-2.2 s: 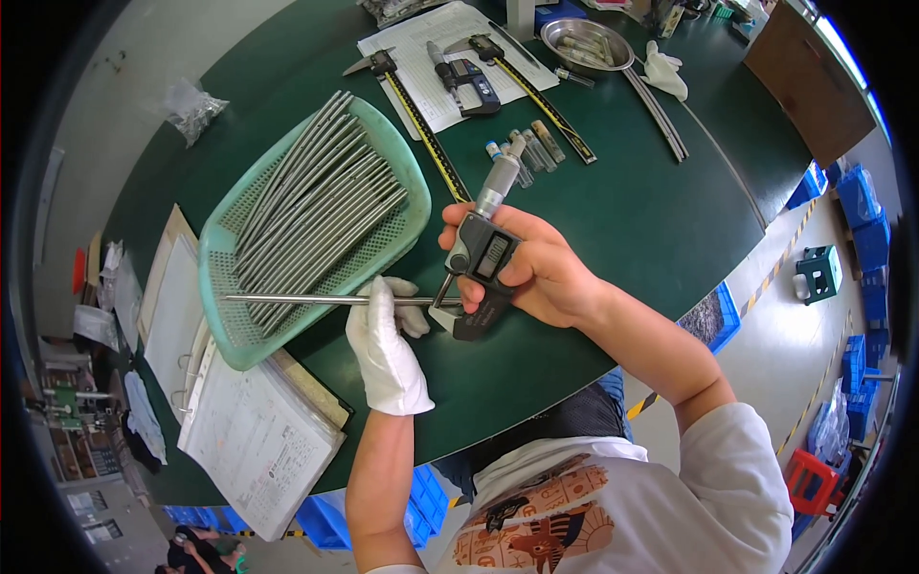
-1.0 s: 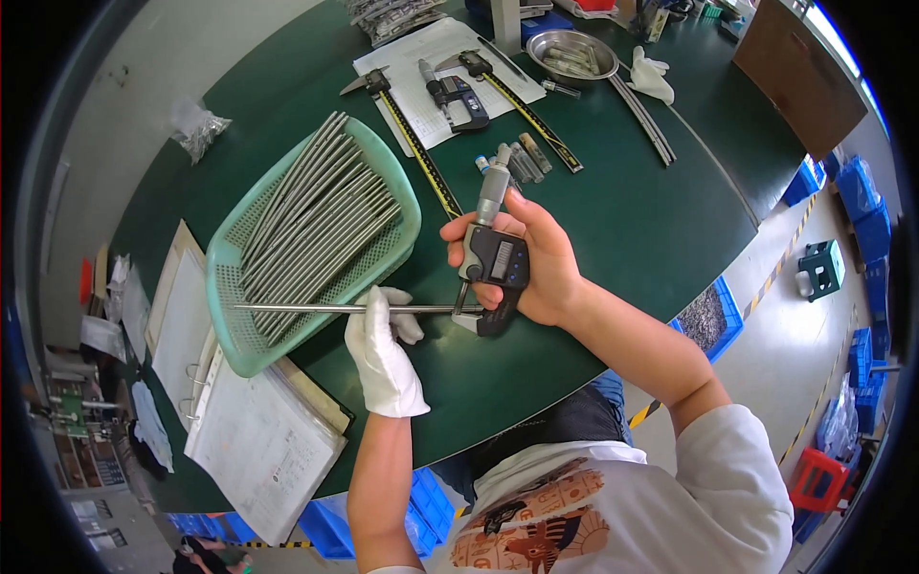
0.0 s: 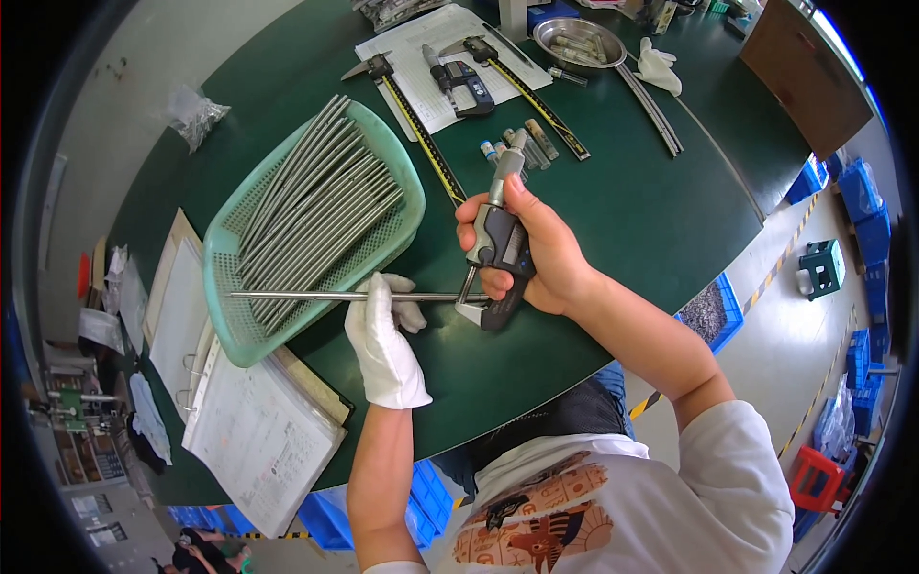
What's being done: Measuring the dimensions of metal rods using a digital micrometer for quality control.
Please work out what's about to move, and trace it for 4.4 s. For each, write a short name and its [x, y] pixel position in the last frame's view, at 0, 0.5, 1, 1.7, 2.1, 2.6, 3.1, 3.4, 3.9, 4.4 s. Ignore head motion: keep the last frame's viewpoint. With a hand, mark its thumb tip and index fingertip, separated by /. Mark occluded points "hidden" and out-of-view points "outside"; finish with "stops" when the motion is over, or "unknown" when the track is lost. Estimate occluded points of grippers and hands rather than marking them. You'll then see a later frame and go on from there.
grey and black digital micrometer: [498, 235] [503, 243] [498, 247] [474, 245] [475, 243] [492, 247] [498, 244] [473, 246] [478, 243] [492, 246]
right hand: [517, 171]/[466, 221] [525, 170]/[464, 230] [512, 179]/[452, 234] [505, 266]/[440, 224] [493, 259]/[443, 218] [512, 177]/[452, 228] [503, 180]/[460, 232] [497, 266]/[440, 219] [484, 242]/[446, 224] [507, 179]/[447, 228]

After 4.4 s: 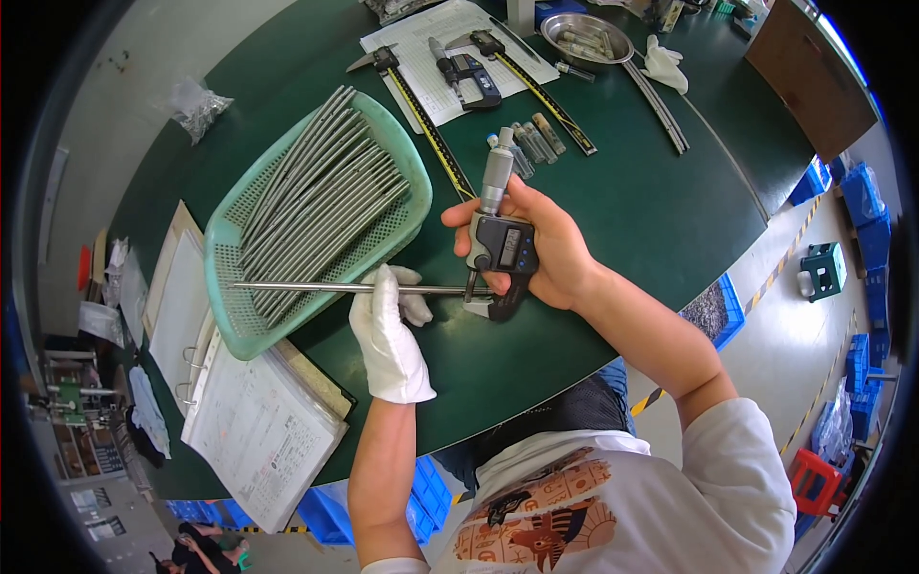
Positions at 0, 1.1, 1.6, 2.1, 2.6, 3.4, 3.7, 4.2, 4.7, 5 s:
grey and black digital micrometer: [498, 240] [577, 183] [585, 157] [563, 187] [563, 184] [541, 197] [565, 203] [545, 224] [594, 170] [582, 209]
thin steel rod: [360, 288] [364, 276] [375, 283] [412, 255] [354, 293] [376, 305] [372, 320] [374, 329] [371, 315] [365, 317]
left hand: [380, 268]/[411, 280] [360, 249]/[417, 262] [397, 267]/[444, 305] [494, 305]/[523, 326] [406, 268]/[454, 262] [426, 268]/[456, 262] [435, 285]/[463, 277] [441, 299]/[461, 292] [444, 277]/[455, 271] [441, 281]/[450, 277]
right hand: [515, 172]/[453, 221] [590, 128]/[559, 140] [594, 113]/[573, 123] [555, 127]/[545, 173] [558, 124]/[546, 169] [540, 136]/[521, 190] [562, 139]/[544, 186] [558, 151]/[518, 216] [616, 145]/[573, 120] [579, 132]/[540, 165]

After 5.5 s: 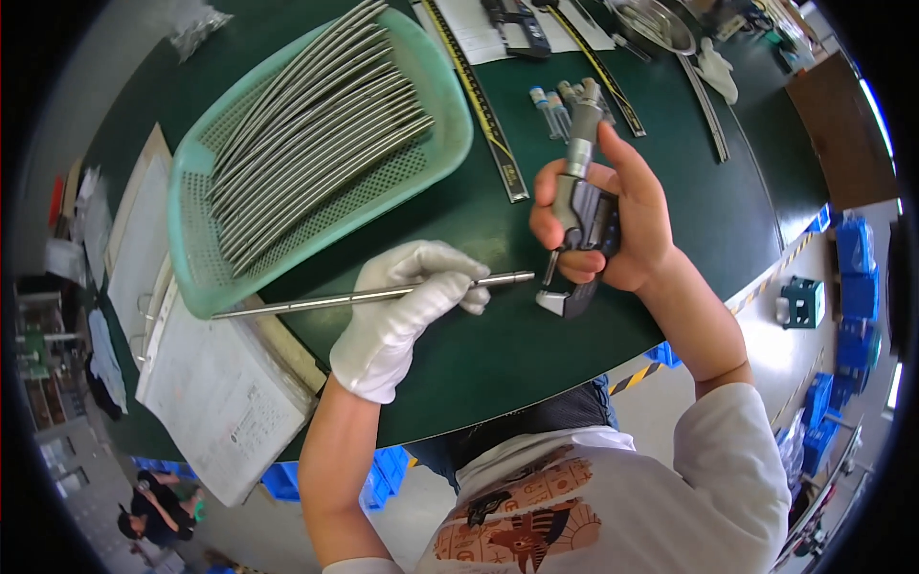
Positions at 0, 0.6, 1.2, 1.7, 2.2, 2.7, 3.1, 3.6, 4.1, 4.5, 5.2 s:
grey and black digital micrometer: [582, 211] [583, 218] [571, 231] [571, 232] [568, 236] [568, 242] [566, 241] [567, 247] [555, 247] [558, 246] [567, 238]
thin steel rod: [373, 294] [393, 299] [393, 304] [396, 305] [398, 307] [398, 308] [400, 312] [394, 316] [383, 316] [385, 316] [373, 313]
left hand: [463, 278]/[471, 272] [461, 297]/[466, 292] [467, 305]/[470, 302] [470, 309]/[470, 308] [477, 315]/[474, 310] [476, 317]/[471, 314] [475, 324]/[473, 319] [495, 338]/[490, 320] [497, 335]/[490, 320] [496, 336]/[489, 321] [485, 301]/[463, 301]
right hand: [607, 122]/[547, 190] [601, 129]/[548, 211] [594, 137]/[526, 225] [588, 139]/[527, 231] [576, 150]/[525, 235] [578, 156]/[524, 245] [568, 154]/[520, 246] [577, 153]/[510, 254] [570, 150]/[503, 248] [572, 148]/[506, 252] [583, 153]/[505, 239]

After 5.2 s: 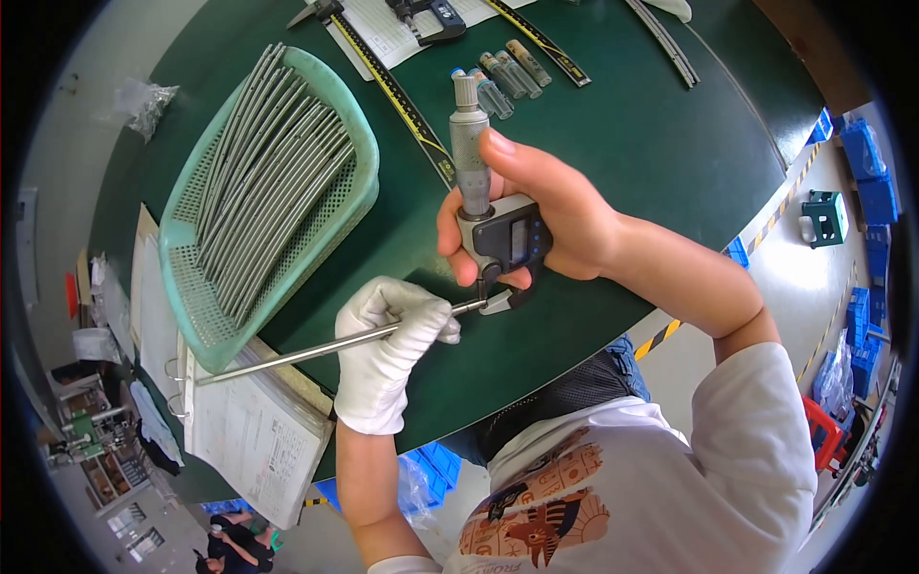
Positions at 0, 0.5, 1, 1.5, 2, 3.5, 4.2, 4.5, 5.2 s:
grey and black digital micrometer: [497, 231] [496, 229] [497, 230] [530, 185] [565, 145] [543, 151] [490, 239] stops
thin steel rod: [342, 343] [351, 342] [352, 342] [341, 295] [353, 263] [349, 288] [345, 341] [353, 352] [356, 359]
left hand: [446, 307]/[427, 311] [457, 338]/[440, 324] [466, 342]/[451, 321] [459, 302]/[478, 299] [465, 299]/[482, 301] [461, 300]/[483, 291] [431, 314]/[443, 313] [444, 327]/[448, 314] [461, 350]/[457, 333]
right hand: [482, 136]/[440, 246] [483, 133]/[446, 237] [481, 139]/[455, 247] [532, 104]/[504, 184] [556, 80]/[542, 147] [556, 86]/[517, 145] [472, 140]/[445, 251] [478, 140]/[444, 241] [460, 154]/[453, 257]

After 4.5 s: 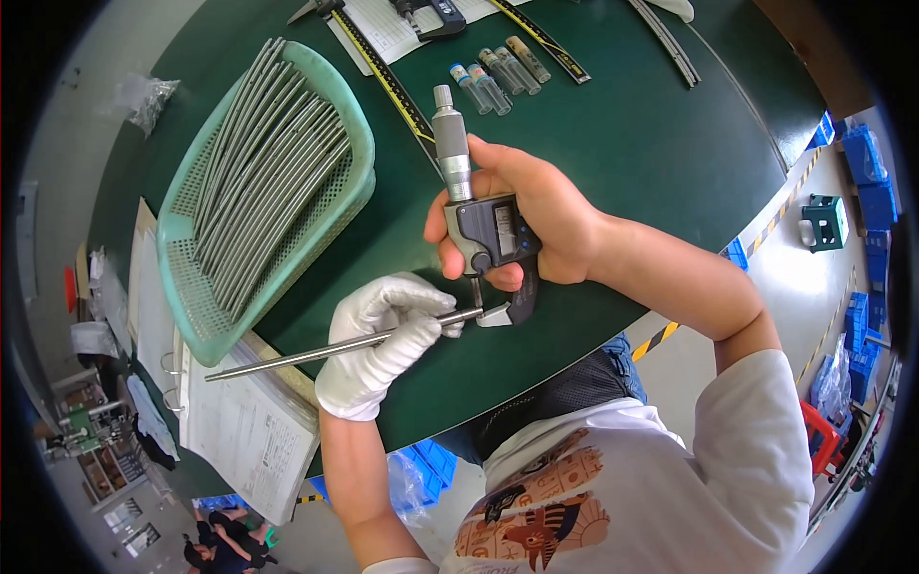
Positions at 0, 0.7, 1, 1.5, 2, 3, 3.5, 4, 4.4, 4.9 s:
grey and black digital micrometer: [484, 230] [485, 235] [500, 206] [529, 154] [528, 155] [507, 174] [504, 194] [495, 216] [494, 225] [491, 236]
thin steel rod: [345, 346] [348, 353] [341, 329] [322, 322] [314, 370] [228, 474] [282, 366] [355, 362] [360, 366] [364, 372]
left hand: [436, 323]/[441, 309] [454, 346]/[450, 328] [384, 281]/[444, 285] [383, 286]/[444, 272] [385, 340]/[417, 321] [193, 469]/[215, 418] [250, 319]/[326, 333] [398, 348]/[403, 342] [422, 368]/[415, 349] [437, 374]/[428, 355]
right hand: [473, 135]/[438, 236] [454, 149]/[446, 252] [490, 113]/[458, 216] [538, 65]/[486, 134] [533, 65]/[481, 123] [516, 89]/[463, 156] [504, 92]/[453, 183] [489, 119]/[447, 221] [480, 134]/[444, 234] [469, 150]/[443, 249]

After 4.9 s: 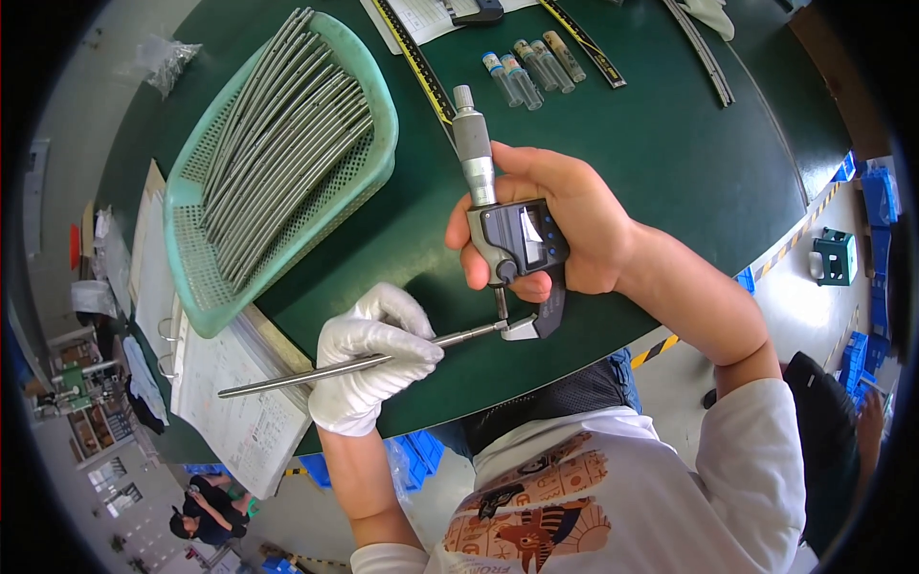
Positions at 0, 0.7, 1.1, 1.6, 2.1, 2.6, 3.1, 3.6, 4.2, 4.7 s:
grey and black digital micrometer: [511, 235] [506, 245] [508, 246] [508, 247] [505, 249] [502, 252] [501, 254] [499, 255] [498, 261] [493, 262]
left hand: [440, 371]/[433, 350] [445, 379]/[437, 359] [423, 351]/[439, 340] [424, 349]/[443, 334] [425, 351]/[444, 337] [425, 352]/[442, 338] [436, 351]/[450, 338] stops
right hand: [497, 143]/[460, 243] [481, 154]/[461, 259] [483, 148]/[459, 261] [495, 156]/[457, 257] [483, 162]/[460, 262] [487, 152]/[450, 261] [486, 163]/[452, 264] [482, 160]/[451, 268] [484, 161]/[445, 273] [486, 160]/[439, 272]

